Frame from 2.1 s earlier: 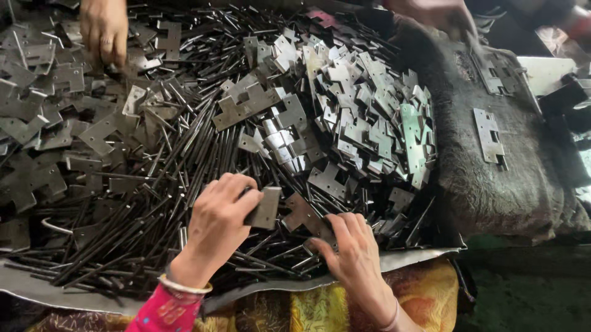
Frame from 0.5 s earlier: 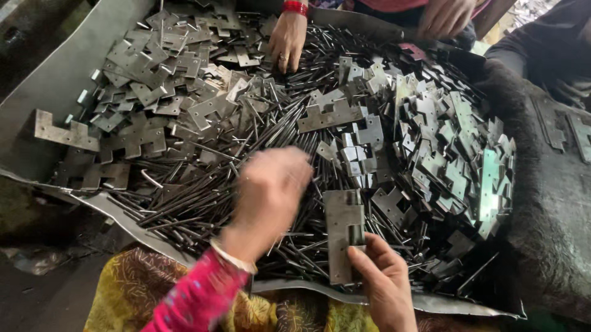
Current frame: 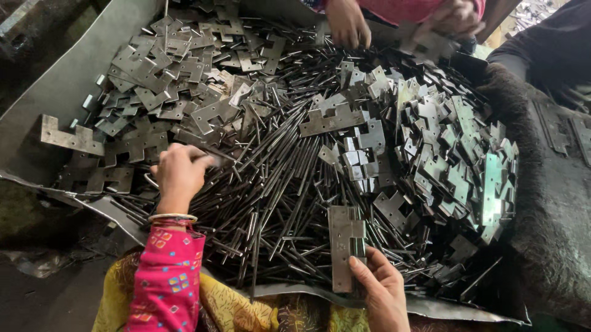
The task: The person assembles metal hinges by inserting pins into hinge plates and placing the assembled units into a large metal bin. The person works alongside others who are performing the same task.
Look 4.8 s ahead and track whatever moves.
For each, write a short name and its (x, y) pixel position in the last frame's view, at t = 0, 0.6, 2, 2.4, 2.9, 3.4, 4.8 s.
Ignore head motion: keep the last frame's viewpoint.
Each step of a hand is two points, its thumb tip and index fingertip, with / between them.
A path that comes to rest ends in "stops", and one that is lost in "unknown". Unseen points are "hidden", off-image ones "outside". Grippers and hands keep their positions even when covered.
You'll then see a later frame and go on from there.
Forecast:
notched steel hinge plate: (341, 249) (463, 213) outside hidden hidden hidden hidden
notched steel hinge plate: (355, 247) (473, 214) outside hidden hidden hidden hidden
notched steel hinge plate: hidden hidden (313, 183) (306, 178) (288, 192) (318, 218) (542, 216)
notched steel hinge plate: hidden hidden (411, 231) (401, 228) (386, 224) (330, 224) (556, 220)
left hand: (207, 156)/(198, 154) (183, 111)/(184, 111) (308, 199)/(294, 188) (303, 189)/(291, 185) (294, 168)/(310, 173) (328, 197)/(345, 196) (187, 188)/(186, 177)
right hand: (356, 260)/(352, 248) (470, 234)/(474, 224) (419, 260)/(418, 245) (385, 258)/(394, 241) (390, 232)/(395, 221) (352, 245)/(357, 223) (561, 242)/(558, 231)

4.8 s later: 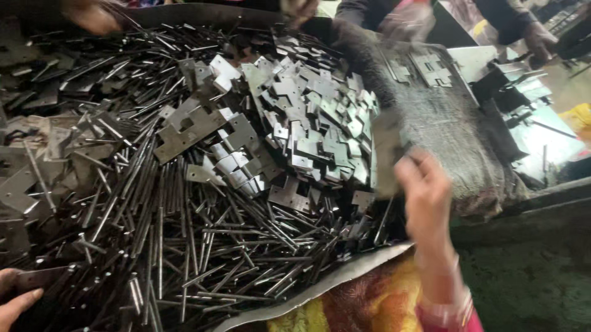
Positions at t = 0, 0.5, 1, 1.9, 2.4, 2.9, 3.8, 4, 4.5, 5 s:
notched steel hinge plate: (385, 152) (405, 120) (405, 120) hidden hidden hidden hidden hidden hidden hidden
notched steel hinge plate: (392, 152) (412, 119) (412, 119) hidden hidden hidden hidden hidden hidden hidden
notched steel hinge plate: (42, 279) (40, 281) (12, 275) (33, 218) (100, 290) (171, 288) (177, 246) (179, 249) (199, 269) (291, 192)
notched steel hinge plate: hidden hidden hidden (271, 226) (270, 225) (270, 224) (273, 227) (279, 233) (212, 265) (300, 192)
left hand: (54, 284)/(47, 272) (44, 283)/(39, 274) outside outside (69, 233)/(142, 231) (200, 287)/(193, 284) (200, 226)/(202, 218) (182, 219)/(197, 214) (190, 228)/(219, 223) (194, 235)/(179, 214)
right hand: (403, 167)/(400, 159) (393, 142)/(402, 136) (375, 169)/(383, 169) (289, 234)/(292, 223) (288, 230)/(291, 221) (286, 228)/(290, 220) (294, 236)/(292, 225) (296, 236)/(295, 226) (244, 268)/(247, 244) (327, 206)/(324, 197)

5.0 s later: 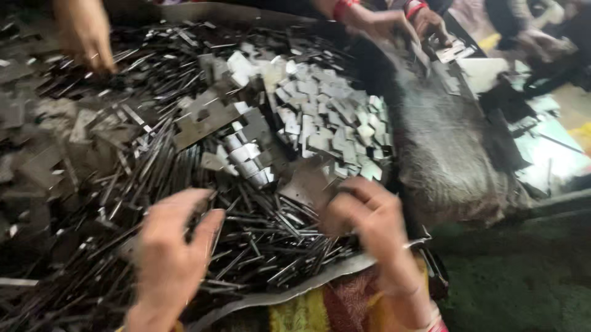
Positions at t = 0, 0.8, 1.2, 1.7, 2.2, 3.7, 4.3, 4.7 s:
notched steel hinge plate: (309, 187) (435, 130) stops
notched steel hinge plate: (319, 187) (442, 130) stops
notched steel hinge plate: (143, 235) (138, 232) (118, 227) (96, 209) (34, 205) (207, 246) (261, 225) (482, 152)
notched steel hinge plate: hidden hidden hidden (298, 197) (288, 211) (218, 243) (271, 221) (497, 152)
left hand: (215, 220)/(201, 200) (106, 203)/(106, 202) (119, 232)/(103, 221) (76, 226)/(50, 184) (89, 224)/(66, 187) (201, 203)/(234, 202) (222, 212)/(237, 206) (230, 218)/(235, 211)
right hand: (344, 204)/(340, 195) (361, 177)/(371, 162) (341, 162)/(352, 147) (312, 240)/(315, 218) (300, 227)/(317, 207) (250, 228)/(248, 215) (290, 234)/(286, 222) (489, 161)/(495, 158)

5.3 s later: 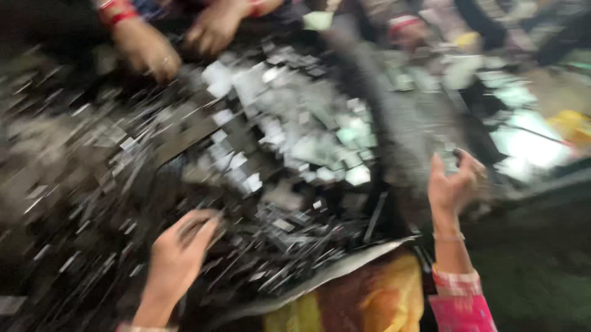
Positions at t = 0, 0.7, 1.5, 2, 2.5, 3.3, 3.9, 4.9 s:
notched steel hinge plate: (446, 157) hidden hidden hidden (427, 169) stops
notched steel hinge plate: (452, 157) hidden hidden hidden (435, 168) stops
notched steel hinge plate: (185, 135) (185, 135) (185, 135) (185, 135) (185, 135) (184, 135) (264, 229) (265, 240)
left hand: (210, 222)/(215, 216) outside/(118, 322) (203, 243)/(190, 224) outside outside (175, 155)/(165, 137) (182, 186)/(175, 167) (22, 192)/(5, 199)
right hand: (434, 156)/(454, 151) (261, 261)/(262, 252) (261, 258)/(265, 251) (268, 249)/(272, 243) (262, 255)/(268, 250) (260, 256)/(266, 255) (266, 250)/(277, 226) (273, 253)/(280, 230)

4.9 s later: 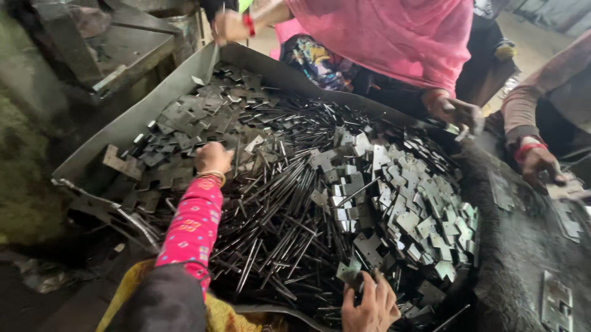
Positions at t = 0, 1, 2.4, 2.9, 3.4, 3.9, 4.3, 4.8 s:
notched steel hinge plate: (350, 273) (354, 273) (333, 261) (431, 266) (551, 279) (569, 297) hidden hidden
notched steel hinge plate: hidden (315, 220) (325, 257) (420, 263) (538, 275) (559, 293) hidden hidden
notched steel hinge plate: hidden hidden hidden hidden (208, 172) (238, 144) (272, 199) (292, 212)
left hand: (230, 150)/(220, 150) (304, 219)/(307, 213) (326, 240)/(338, 245) (222, 168)/(204, 158) (211, 180)/(208, 171) (204, 176)/(200, 174) (251, 216)/(259, 191) (280, 224)/(271, 212)
right hand: (350, 288)/(366, 273) (353, 287)/(367, 271) (329, 285)/(331, 269) (441, 284)/(433, 271) (558, 283)/(579, 286) (417, 240)/(431, 221) (410, 238)/(411, 230) (414, 243)/(420, 231)

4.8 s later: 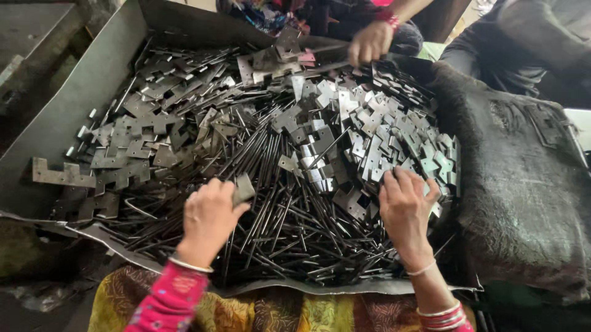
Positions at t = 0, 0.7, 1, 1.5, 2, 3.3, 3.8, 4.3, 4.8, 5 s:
notched steel hinge plate: (241, 190) (217, 210) (248, 215) (255, 223) (272, 226) (528, 181) (518, 184) stops
notched steel hinge plate: hidden hidden hidden hidden (336, 181) (542, 183) (529, 186) stops
steel hinge pin: hidden (238, 221) (264, 221) (269, 230) (287, 233) hidden hidden hidden hidden hidden
U-shaped metal rod rake: (319, 61) (319, 61) (319, 61) (319, 61) (319, 61) (319, 61) (319, 61) (341, 123) (281, 239) (265, 245)
left hand: (241, 201)/(227, 192) (225, 186)/(235, 182) (254, 197)/(267, 192) (261, 204)/(274, 199) (275, 208)/(290, 201) (239, 220)/(248, 217) (342, 195)/(330, 165) (345, 153)/(332, 121) (244, 276)/(253, 245) (206, 255)/(218, 221)
right hand: (382, 187)/(386, 174) (380, 189)/(380, 181) (382, 189)/(382, 171) (382, 192)/(381, 174) (337, 197)/(341, 193) (537, 187)/(546, 186) (382, 238)/(393, 223) (363, 247)/(372, 236) (326, 249)/(318, 222) (298, 271)/(286, 238)

